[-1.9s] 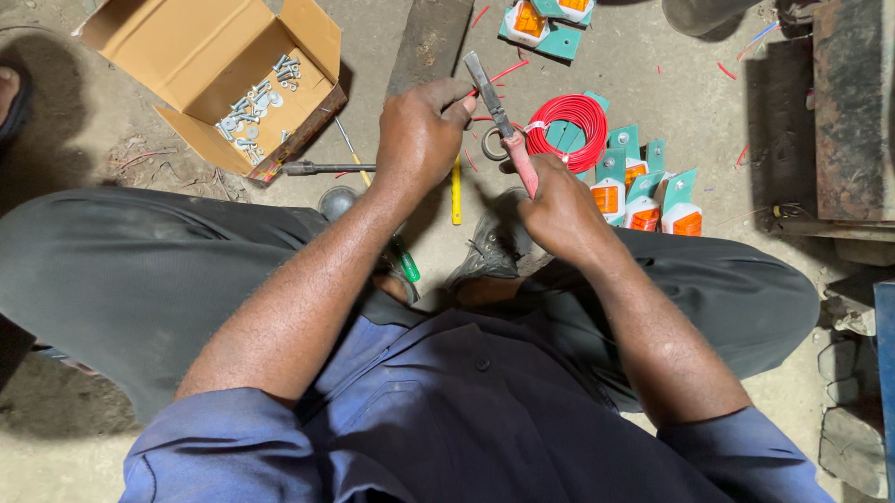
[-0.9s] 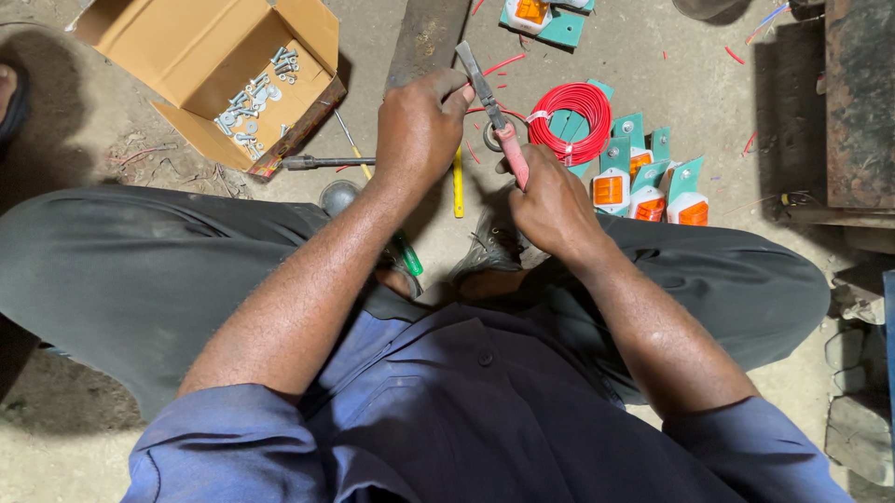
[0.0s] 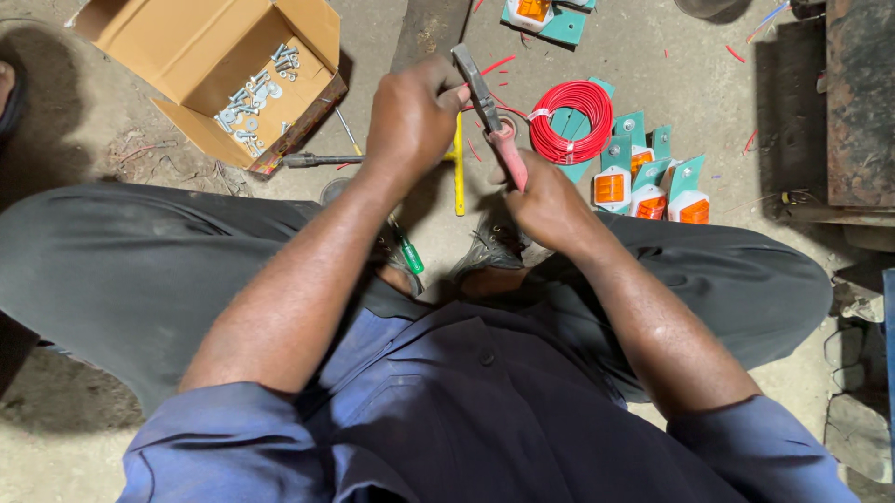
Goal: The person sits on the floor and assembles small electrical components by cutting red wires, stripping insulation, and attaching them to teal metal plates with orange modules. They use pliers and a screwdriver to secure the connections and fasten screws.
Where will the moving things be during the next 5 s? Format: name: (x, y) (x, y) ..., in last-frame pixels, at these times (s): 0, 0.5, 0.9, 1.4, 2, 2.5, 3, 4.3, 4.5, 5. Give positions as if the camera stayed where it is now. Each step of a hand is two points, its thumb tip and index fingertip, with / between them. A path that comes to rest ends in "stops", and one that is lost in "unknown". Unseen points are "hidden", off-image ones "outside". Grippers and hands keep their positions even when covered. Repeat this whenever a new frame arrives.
pink-handled pliers: (496, 127) (490, 136) (485, 153) (493, 149) (533, 117) (516, 176) (495, 220) (559, 285) stops
short length of red wire: (467, 84) (461, 90) (439, 102) (472, 96) (485, 84) (473, 122) (448, 77) (554, 119) (557, 134) (598, 125)
left hand: (464, 92)/(452, 89) (460, 98)/(448, 98) (479, 124)/(449, 116) (504, 100)/(476, 86) (480, 90)/(486, 77) (496, 134)/(469, 119) (455, 81)/(443, 68) (552, 128)/(546, 125) (557, 153)/(548, 143) (573, 139)/(578, 133)
right hand: (511, 191)/(503, 171) (503, 203)/(500, 183) (510, 217)/(489, 206) (480, 216)/(451, 171) (540, 188)/(521, 138) (510, 202)/(486, 161) (502, 230)/(519, 206) (589, 177)/(630, 97) (601, 164)/(607, 128) (621, 154)/(602, 162)

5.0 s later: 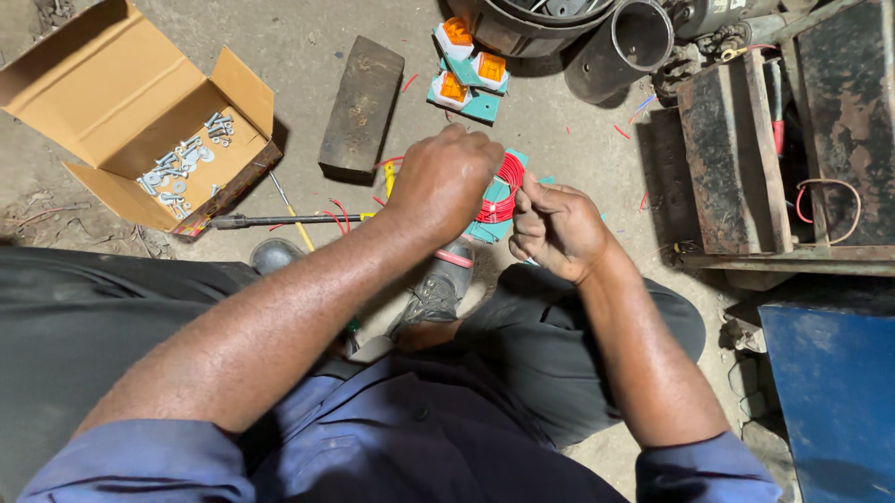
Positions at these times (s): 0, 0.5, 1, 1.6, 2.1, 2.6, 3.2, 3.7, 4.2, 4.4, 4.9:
short length of red wire: (501, 162) (492, 187) (501, 178) (507, 192) (513, 176) (520, 180) (525, 192) (529, 195) (522, 170) (525, 170) (519, 185)
left hand: (481, 172)/(484, 167) (485, 197)/(476, 202) (485, 179)/(485, 172) (500, 197)/(500, 204) (491, 185)/(495, 174) (505, 184)/(509, 173) (539, 230)/(540, 174) (512, 203)/(534, 183) (524, 181)/(524, 182) (526, 179)/(531, 182) (513, 178)/(511, 182)
right hand: (520, 185)/(509, 193) (514, 196)/(522, 176) (541, 177)/(529, 213) (530, 184)/(550, 189) (547, 174)/(543, 201) (564, 176)/(533, 205) (551, 190)/(538, 191) (537, 205)/(524, 202) (528, 194)/(526, 193) (534, 191)/(532, 189) (523, 204)/(538, 179)

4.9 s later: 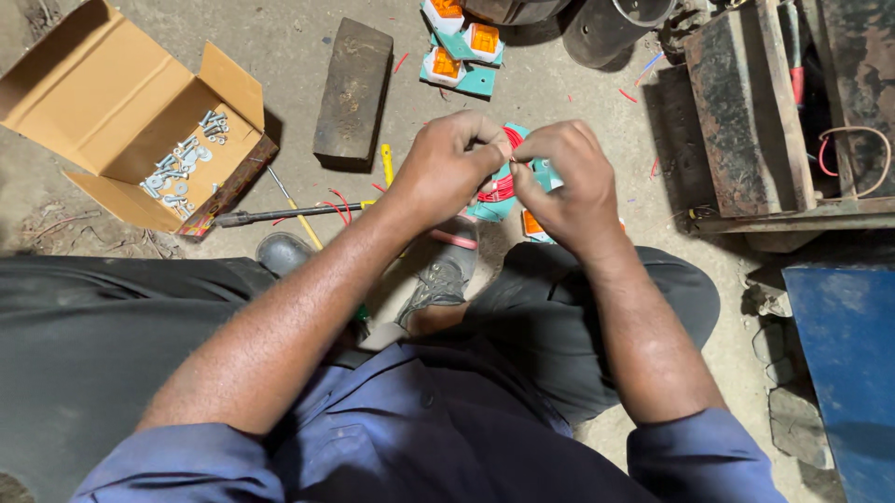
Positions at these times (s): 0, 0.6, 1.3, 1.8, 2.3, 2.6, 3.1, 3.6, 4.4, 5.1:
pink-handled pliers: (447, 235) (447, 235) (447, 235) (447, 235) (447, 235) (410, 223) (410, 211) (311, 189) (339, 232) (349, 220)
short length of red wire: (509, 156) (511, 167) (497, 174) (489, 184) (408, 168) (352, 179) (320, 159) (380, 158) (324, 158) (337, 165)
left hand: (503, 149)/(502, 154) (505, 177)/(505, 162) (497, 178)/(492, 177) (484, 173)/(471, 178) (418, 150)/(419, 165) (362, 167)/(363, 172) (326, 150)/(328, 154) (385, 182)/(392, 185) (322, 161)/(337, 165) (335, 169)/(356, 169)
right hand: (515, 176)/(528, 148) (517, 173)/(520, 175) (511, 176)/(515, 173) (496, 183)/(499, 182) (454, 218)/(449, 193) (441, 236)/(452, 214) (446, 223)/(443, 215) (425, 218)/(430, 207) (404, 251)/(376, 221) (402, 240)/(391, 220)

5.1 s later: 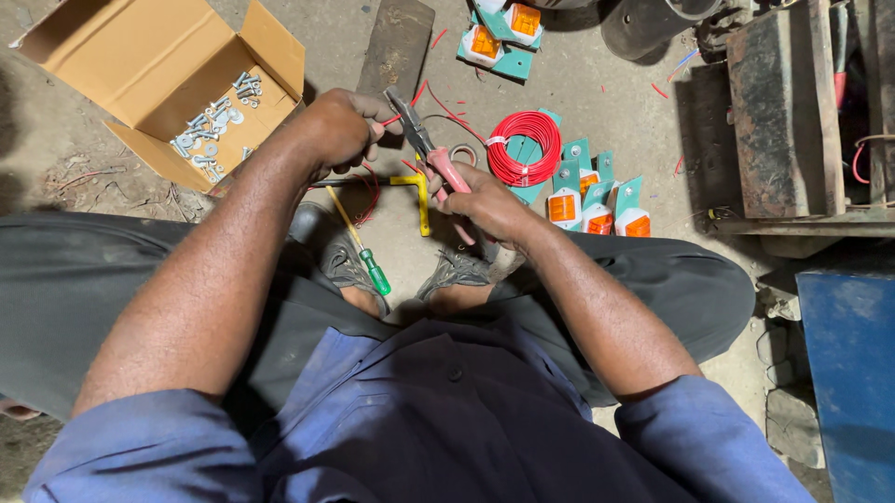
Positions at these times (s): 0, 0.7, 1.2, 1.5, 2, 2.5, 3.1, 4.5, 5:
pink-handled pliers: (435, 158) (436, 148) (451, 148) (436, 151) (424, 144) (429, 138) (428, 137) (496, 239) (496, 239)
coil of red wire: (524, 148) (524, 148) (524, 148) (524, 148) (524, 148) (524, 148) (524, 148) (524, 143) (523, 127)
short length of red wire: (385, 124) (399, 114) (392, 95) (396, 107) (380, 116) (386, 111) (383, 110) (371, 189) hidden
left hand: (383, 128)/(402, 130) (402, 114)/(399, 121) (396, 98)/(403, 103) (396, 111)/(393, 106) (390, 112)/(374, 112) (387, 102)/(389, 113) (385, 106)/(392, 129) (376, 159)/(370, 149) (398, 120)/(383, 67)
right hand: (444, 205)/(432, 185) (434, 190)/(440, 172) (441, 202)/(431, 167) (445, 218)/(421, 185) (448, 201)/(433, 168) (458, 191)/(440, 159) (454, 182)/(444, 162) (509, 165)/(514, 153) (530, 115)/(520, 119)

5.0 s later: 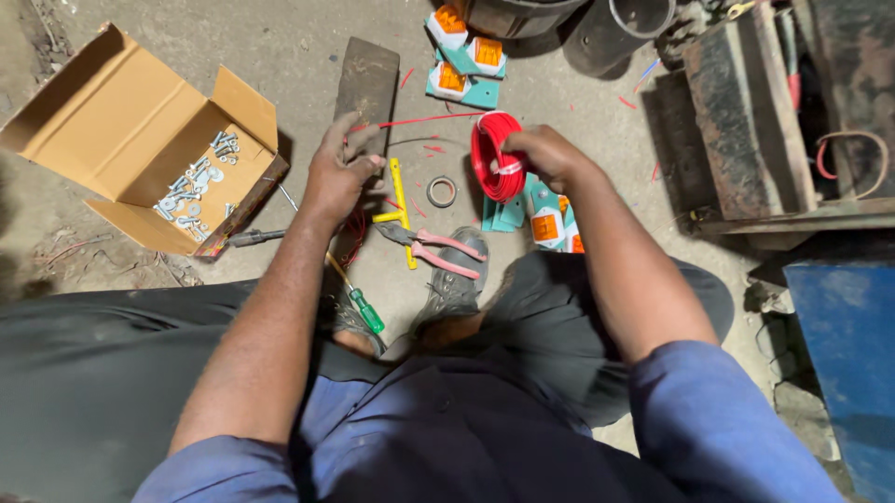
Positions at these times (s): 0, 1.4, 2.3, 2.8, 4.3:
coil of red wire: (498, 155) (540, 114) (535, 120) (540, 117) (583, 115)
left hand: (375, 162)/(356, 113) (519, 174)/(507, 173) (516, 192)/(499, 174) (532, 169)/(524, 159) (349, 233)/(331, 187)
right hand: (502, 144)/(494, 148) (616, 91)/(553, 71) (581, 110)/(545, 103) (577, 116)/(552, 105) (460, 75)/(481, 25)

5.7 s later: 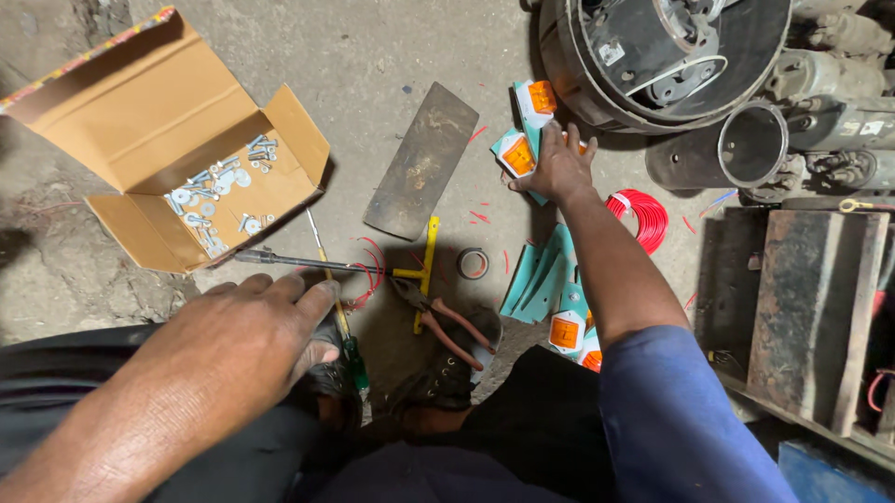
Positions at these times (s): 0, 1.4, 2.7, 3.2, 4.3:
pink-handled pliers: (436, 316) (436, 316) (421, 314) (454, 308) (484, 347)
teal plate with orange module: (520, 159) (513, 216) (507, 230) stops
teal plate with orange module: (573, 145) hidden (549, 240) stops
teal plate with orange module: (537, 106) (539, 198) (404, 299) (413, 298) (404, 305)
left hand: (322, 359)/(319, 298) (302, 376)/(292, 310) (387, 287)/(378, 277) (396, 289)/(388, 279) (397, 304)/(390, 289)
right hand: (513, 192)/(550, 123) (567, 209)/(554, 208) (423, 358)/(435, 315) (457, 337)/(473, 299) (552, 265)/(519, 264)

